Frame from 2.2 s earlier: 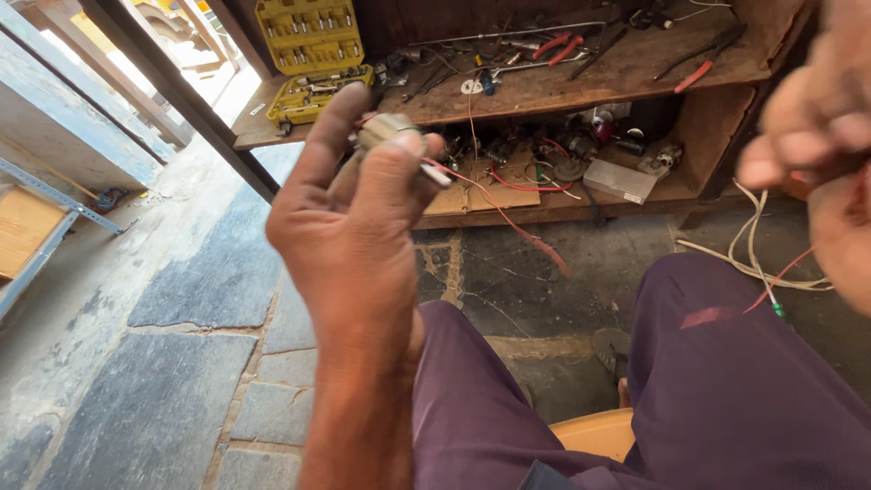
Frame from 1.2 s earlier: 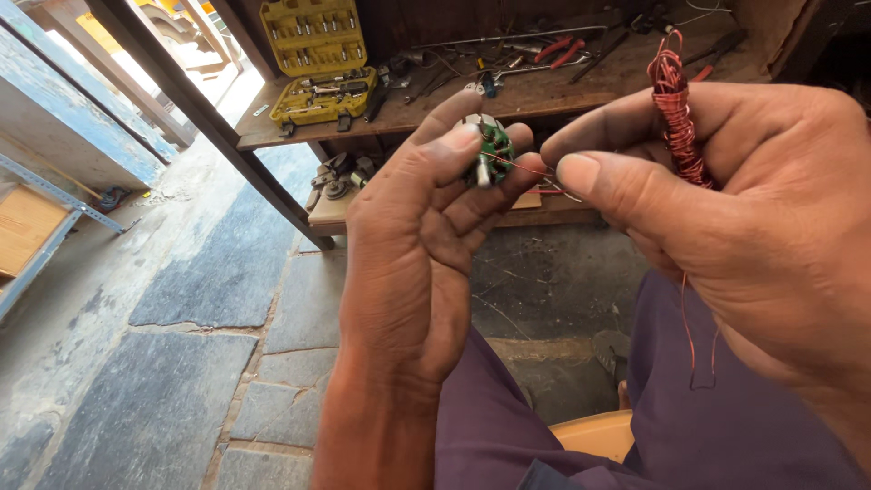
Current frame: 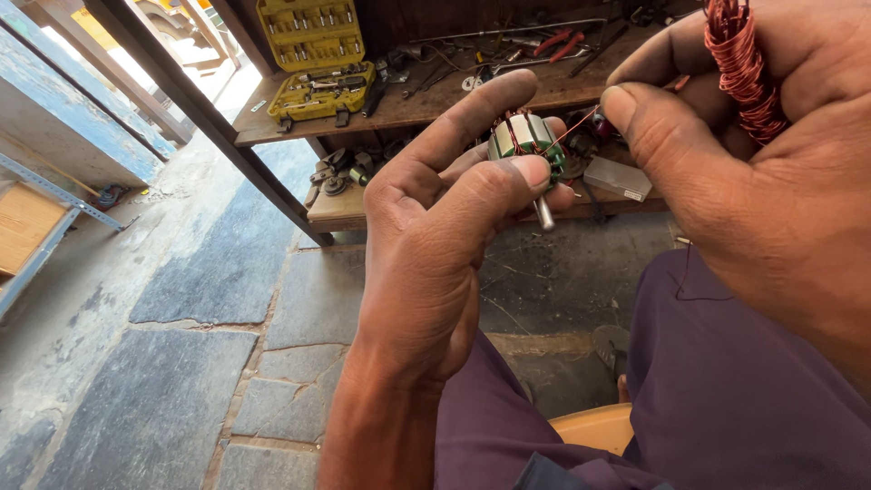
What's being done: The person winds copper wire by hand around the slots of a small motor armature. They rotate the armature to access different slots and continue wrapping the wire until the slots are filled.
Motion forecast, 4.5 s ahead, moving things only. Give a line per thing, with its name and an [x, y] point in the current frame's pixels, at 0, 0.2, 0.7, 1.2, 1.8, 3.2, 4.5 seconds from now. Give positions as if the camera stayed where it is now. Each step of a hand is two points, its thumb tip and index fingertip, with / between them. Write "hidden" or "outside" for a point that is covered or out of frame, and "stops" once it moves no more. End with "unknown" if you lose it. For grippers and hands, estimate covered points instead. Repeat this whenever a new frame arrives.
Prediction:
small motor armature: [525, 146] [524, 148] [561, 167] [576, 165] [570, 173] [539, 160] [525, 136]
bundle of copper wire: [743, 71] [734, 75] [735, 79] [729, 81] [762, 61] [659, 157] [727, 112]
left hand: [529, 174]/[524, 85] [537, 174]/[530, 89] [588, 191]/[572, 90] [606, 217]/[548, 62] [582, 234]/[565, 70] [565, 196]/[503, 90] [554, 172]/[494, 69]
right hand: [616, 89]/[619, 92] [611, 91]/[619, 97] [614, 73]/[618, 73] [602, 89]/[621, 92] [614, 82]/[632, 85] [595, 146]/[570, 124] [597, 154]/[584, 138]

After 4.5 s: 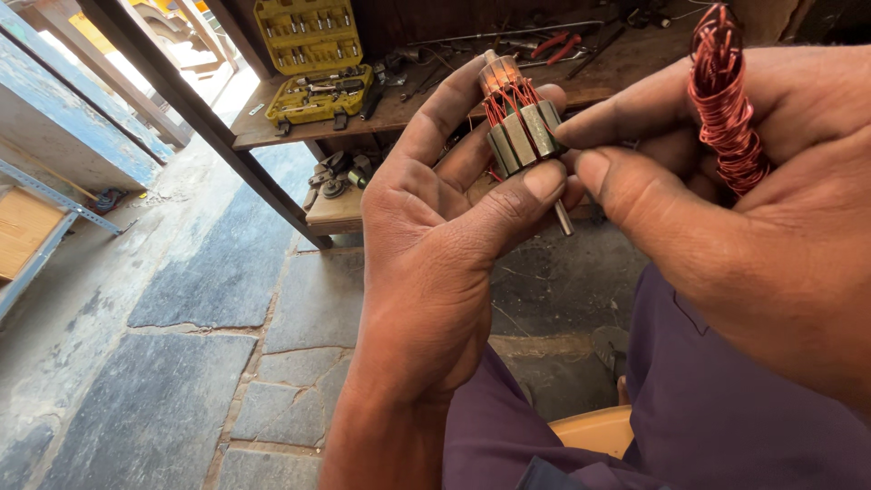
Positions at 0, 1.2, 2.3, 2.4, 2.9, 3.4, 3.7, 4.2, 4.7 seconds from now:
small motor armature: [523, 135] [504, 140] [541, 151] [540, 153] [536, 155] [519, 191] [519, 188] [525, 187] [533, 172]
bundle of copper wire: [725, 109] [641, 167] [654, 122] [651, 121] [651, 117] [603, 164] [612, 159] [628, 151] [650, 132]
left hand: [553, 170]/[492, 67] [514, 166]/[483, 66] [539, 176]/[534, 79] [547, 184]/[533, 85] [543, 185]/[525, 90] [534, 231]/[516, 122] [559, 216]/[515, 120] [557, 213]/[520, 123] [549, 191]/[533, 121]
right hand: [595, 152]/[582, 136] [565, 205]/[559, 180] [587, 123]/[599, 107] [584, 126]/[602, 105] [597, 118]/[609, 90] [567, 178]/[576, 170] [566, 175]/[586, 167] [574, 168]/[593, 146] [594, 140]/[617, 132]

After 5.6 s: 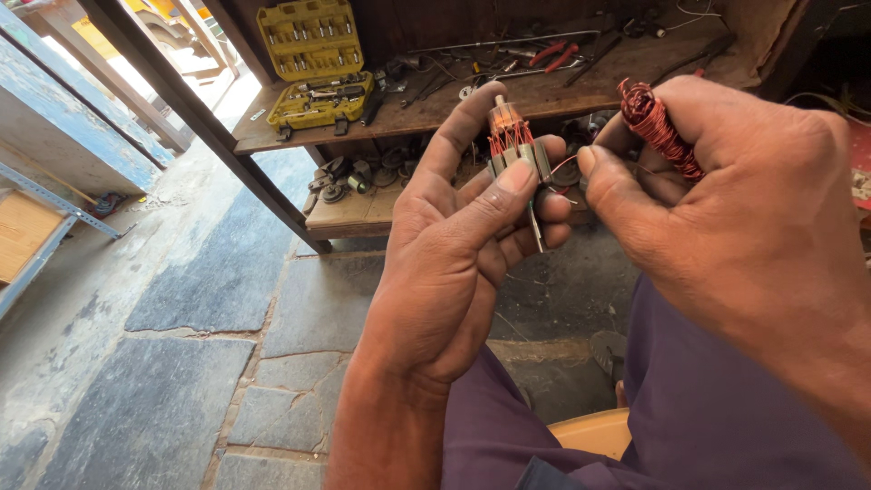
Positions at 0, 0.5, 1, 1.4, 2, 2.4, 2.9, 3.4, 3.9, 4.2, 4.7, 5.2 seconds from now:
small motor armature: [517, 159] [507, 187] [452, 190] [425, 186] [489, 186] [475, 174] [477, 182] [484, 182] [493, 179] [487, 167] [498, 170] [513, 178]
bundle of copper wire: [659, 129] [624, 158] [532, 163] [505, 165] [570, 153] [573, 156] [597, 146] [597, 145] [616, 134] [620, 135] [623, 130] [605, 138]
left hand: [516, 166]/[493, 95] [543, 207]/[500, 118] [486, 198]/[448, 141] [459, 192]/[422, 142] [513, 182]/[494, 156] [495, 175]/[483, 153] [475, 171]/[487, 162] [492, 170]/[493, 158] [522, 194]/[488, 146] [504, 169]/[478, 136] [508, 168]/[503, 137] [524, 181]/[530, 142]
right hand: [593, 149]/[616, 155] [565, 180]/[579, 170] [497, 187]/[527, 190] [475, 186]/[509, 197] [535, 170]/[561, 182] [537, 174]/[563, 186] [533, 174]/[534, 183] [526, 183]/[539, 188] [544, 172]/[556, 167] [551, 167]/[559, 162] [546, 151]/[554, 149] [550, 149]/[560, 133]

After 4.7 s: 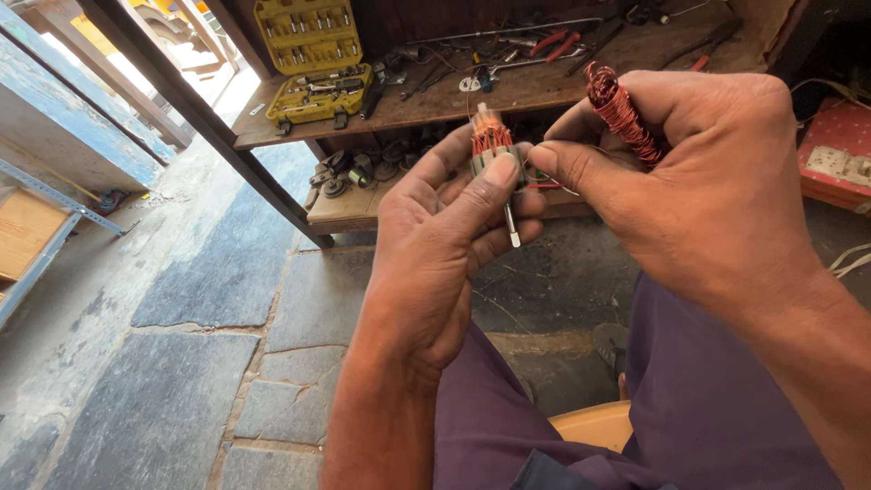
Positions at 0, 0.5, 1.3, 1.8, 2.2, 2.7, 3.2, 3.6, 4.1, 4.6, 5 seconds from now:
small motor armature: [497, 161] [512, 168] [510, 189] [504, 201] [494, 207] [498, 204] [478, 196] [466, 193] [461, 193] [424, 189] [452, 186]
bundle of copper wire: [623, 117] [605, 126] [639, 105] [609, 134] [568, 171] [556, 175] [536, 175] [522, 179] [522, 190] [478, 252] [495, 234]
left hand: [506, 158]/[502, 128] [523, 171]/[529, 132] [546, 179]/[540, 151] [485, 168]/[525, 162] [473, 162]/[511, 181] [488, 164]/[523, 160] [457, 157]/[501, 151] [442, 148]/[470, 142] [433, 156]/[467, 150] [385, 160]/[417, 162] [407, 147]/[450, 144]
right hand: [545, 140]/[554, 138] [549, 137]/[559, 122] [556, 157]/[558, 147] [538, 161]/[533, 148] [533, 189]/[528, 176] [534, 199]/[539, 193] [508, 194]/[505, 185] [508, 194]/[482, 172] [524, 202]/[479, 161] [487, 263]/[455, 245] [509, 242]/[471, 221]

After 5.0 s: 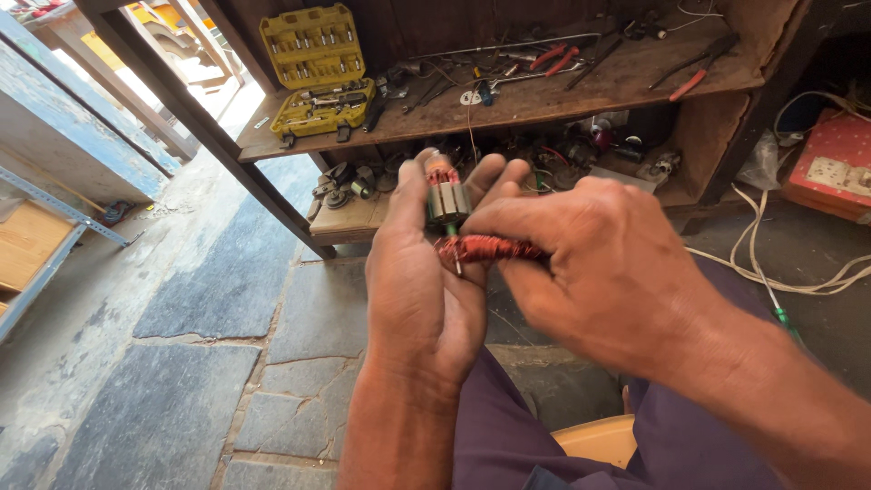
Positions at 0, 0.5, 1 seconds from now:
small motor armature: [448, 201] [473, 193] [476, 160]
bundle of copper wire: [490, 249] [523, 230] [563, 168]
left hand: [402, 165]/[445, 161] [448, 160]/[481, 156] [494, 194]/[513, 138]
right hand: [504, 256]/[466, 236] [538, 243]/[511, 226] [551, 175]/[538, 151]

